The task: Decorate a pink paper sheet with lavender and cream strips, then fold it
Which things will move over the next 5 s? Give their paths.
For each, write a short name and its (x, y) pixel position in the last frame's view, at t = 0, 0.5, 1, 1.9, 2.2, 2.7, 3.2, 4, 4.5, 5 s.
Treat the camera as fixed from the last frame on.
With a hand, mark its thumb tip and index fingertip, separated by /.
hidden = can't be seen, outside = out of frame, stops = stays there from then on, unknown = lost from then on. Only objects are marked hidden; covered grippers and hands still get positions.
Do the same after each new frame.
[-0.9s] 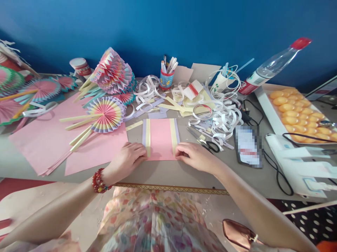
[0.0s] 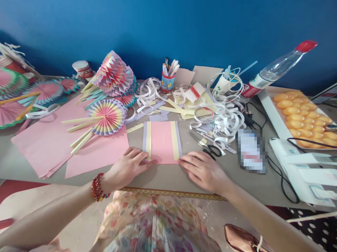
pink paper sheet with lavender and cream strips: (162, 142) (161, 143) (161, 142) (161, 141) (162, 142) (160, 141) (156, 151) (154, 139) (163, 145) (161, 145)
left hand: (145, 163)/(158, 160) (147, 183)/(154, 162) (172, 206)/(174, 165) (176, 207)/(177, 160) (161, 204)/(162, 160) (157, 187)/(156, 157) (158, 178)/(164, 164) (151, 157)/(159, 146) (150, 163)/(155, 160) (147, 162)/(148, 163)
right hand: (187, 168)/(178, 162) (184, 173)/(179, 163) (181, 178)/(178, 163) (182, 176)/(179, 163) (181, 176)/(179, 163) (184, 164)/(179, 160) (178, 181)/(173, 178) (174, 169)/(167, 161) (180, 166)/(177, 168) (180, 163)/(178, 166)

